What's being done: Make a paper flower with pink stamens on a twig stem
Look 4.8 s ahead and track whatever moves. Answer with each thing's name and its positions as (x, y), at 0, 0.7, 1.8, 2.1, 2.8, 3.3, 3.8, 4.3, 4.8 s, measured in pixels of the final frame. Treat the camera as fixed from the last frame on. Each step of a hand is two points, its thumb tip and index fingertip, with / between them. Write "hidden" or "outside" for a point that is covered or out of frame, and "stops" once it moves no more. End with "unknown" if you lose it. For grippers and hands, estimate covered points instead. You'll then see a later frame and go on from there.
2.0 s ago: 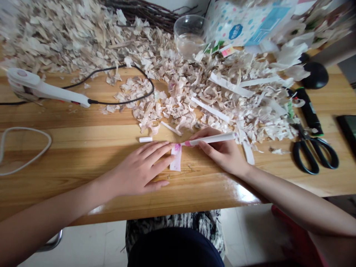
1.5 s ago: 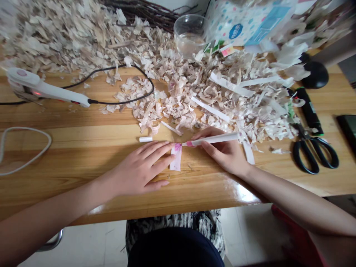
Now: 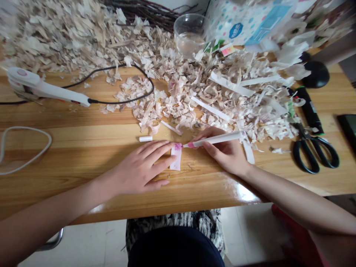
white marker pen with pink tip: (211, 140) (209, 142) (206, 143) (205, 145) (205, 145) (204, 143) (204, 147) (206, 143) (206, 142)
right hand: (200, 143)/(193, 143) (198, 144)/(193, 146) (197, 147)/(190, 146) (196, 150)/(189, 149) (195, 149)/(188, 148) (195, 149)/(188, 147) (194, 152)/(187, 150) (196, 148)/(189, 146) (197, 148)/(190, 145)

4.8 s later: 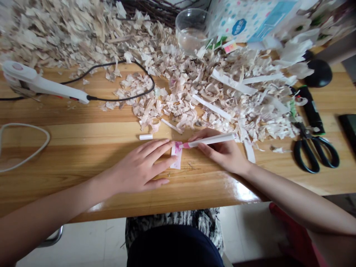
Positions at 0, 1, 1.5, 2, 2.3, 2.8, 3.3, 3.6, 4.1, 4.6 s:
right hand: (198, 146)/(191, 144) (196, 148)/(190, 147) (196, 149)/(190, 149) (198, 144)/(192, 144) (199, 141)/(193, 143) (197, 148)/(192, 150) (198, 144)/(193, 147) (199, 144)/(194, 146) (198, 144)/(193, 148) (201, 140)/(194, 144)

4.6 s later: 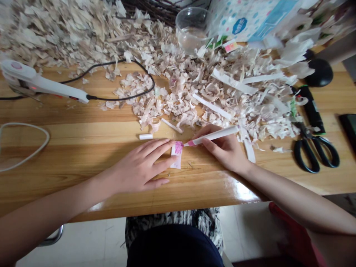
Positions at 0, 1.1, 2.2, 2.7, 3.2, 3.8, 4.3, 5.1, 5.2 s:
white marker pen with pink tip: (211, 136) (213, 135) (206, 144) (206, 148) (206, 144) (206, 149) (206, 144) stops
right hand: (201, 139)/(194, 143) (204, 137)/(196, 139) (197, 150)/(189, 148) (195, 153)/(187, 151) (196, 149)/(190, 149) (196, 155)/(188, 155) (196, 149)/(189, 148) (196, 151)/(190, 152) (196, 151)/(190, 153)

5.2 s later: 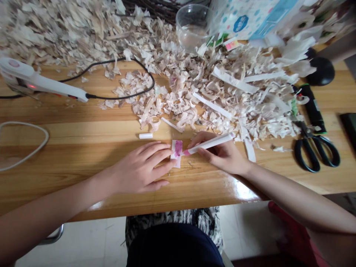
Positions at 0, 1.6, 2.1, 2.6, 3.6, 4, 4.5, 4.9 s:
white marker pen with pink tip: (207, 145) (274, 217) (210, 147) stops
left hand: (168, 181)/(176, 163) (166, 180)/(177, 165) (163, 179)/(174, 164) (162, 177)/(174, 164) stops
right hand: (196, 151)/(190, 152) (218, 187)/(209, 186) (187, 154)/(194, 153) (189, 149)/(195, 150) stops

